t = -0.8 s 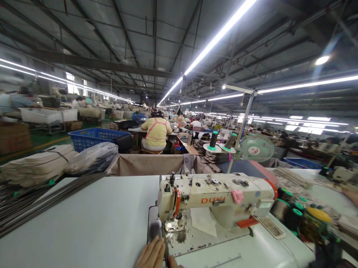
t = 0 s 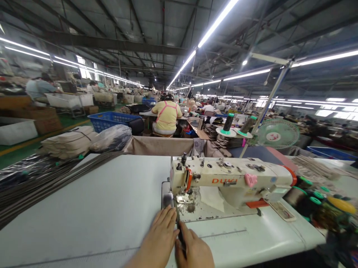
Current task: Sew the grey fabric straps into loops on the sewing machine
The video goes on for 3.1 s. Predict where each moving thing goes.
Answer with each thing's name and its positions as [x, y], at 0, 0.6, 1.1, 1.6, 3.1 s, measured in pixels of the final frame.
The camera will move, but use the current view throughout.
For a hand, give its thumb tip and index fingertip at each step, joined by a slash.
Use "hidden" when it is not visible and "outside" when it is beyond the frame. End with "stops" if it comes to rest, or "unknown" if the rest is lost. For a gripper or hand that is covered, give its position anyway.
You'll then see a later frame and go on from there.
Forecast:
grey fabric strap: [178, 222] [177, 221] [175, 209] [174, 204] [154, 173]
small thread snips: [182, 244] [191, 235] [192, 239] [194, 241] [195, 241]
left hand: [174, 228]/[177, 212] [175, 229]/[176, 212] [176, 226]/[176, 210] [174, 218]/[175, 203] [168, 200]/[169, 201]
right hand: [182, 242]/[178, 221] [185, 230]/[180, 227] [186, 233]/[181, 233] [187, 232]/[181, 233] [188, 232]/[183, 235]

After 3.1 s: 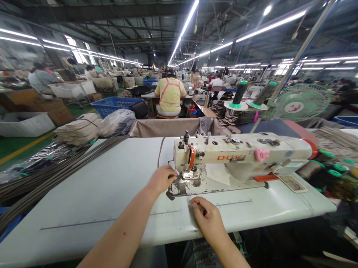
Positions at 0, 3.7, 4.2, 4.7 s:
grey fabric strap: [160, 153] hidden hidden [184, 213]
small thread snips: [201, 209] outside outside outside
right hand: [194, 202]/[190, 204] outside outside [276, 262]/[273, 267]

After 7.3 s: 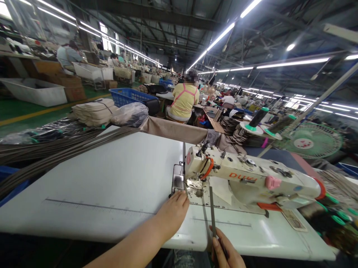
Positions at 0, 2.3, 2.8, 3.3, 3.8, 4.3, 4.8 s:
grey fabric strap: [184, 155] [181, 168] [182, 149] [165, 152] [148, 159] [139, 165] [134, 166]
grey fabric strap: [213, 210] [190, 199] [191, 199] [192, 195] [190, 196] [190, 196] [186, 188]
small thread snips: [220, 242] [193, 220] [195, 217] [189, 212] [170, 196] [158, 193] [179, 206]
left hand: [181, 205]/[189, 199] [186, 168]/[190, 164] [184, 162]/[182, 164] [171, 165]/[166, 168] [154, 179]/[149, 179] [143, 191]/[139, 190] [131, 188]/[129, 189]
right hand: [213, 238]/[210, 228] [189, 219]/[188, 204] [192, 215]/[190, 203] [185, 210]/[182, 205] [172, 192]/[164, 200] [160, 189]/[154, 198] [183, 205]/[181, 197]

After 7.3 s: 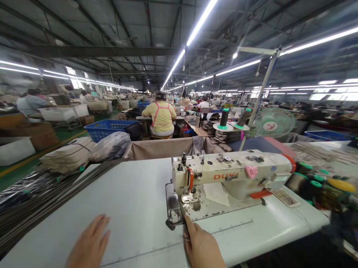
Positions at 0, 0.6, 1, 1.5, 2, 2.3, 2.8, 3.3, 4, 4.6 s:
grey fabric strap: [182, 211] [185, 218] [185, 219] [183, 213] [181, 206] [179, 202] [177, 198] [164, 172] [153, 181] [157, 185]
small thread snips: [186, 239] [189, 242] [190, 241] [193, 237] [196, 236] [196, 237] [196, 237] stops
right hand: [192, 235]/[186, 215] [192, 242]/[186, 218] [191, 238]/[186, 218] [193, 234]/[187, 221] [193, 233]/[187, 228] [195, 235]/[188, 234] [195, 236]/[189, 235] stops

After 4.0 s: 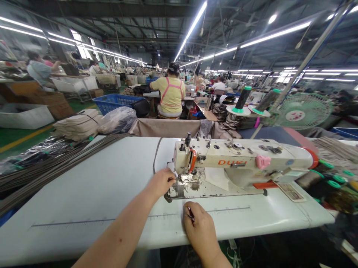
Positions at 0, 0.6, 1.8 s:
grey fabric strap: [155, 158] [158, 162] [154, 179]
small thread snips: [190, 214] [190, 215] [227, 236]
left hand: [174, 181]/[175, 182] [176, 188]/[179, 187] [183, 207]/[186, 196]
right hand: [191, 215]/[185, 211] [191, 215]/[185, 211] [220, 225]/[212, 230]

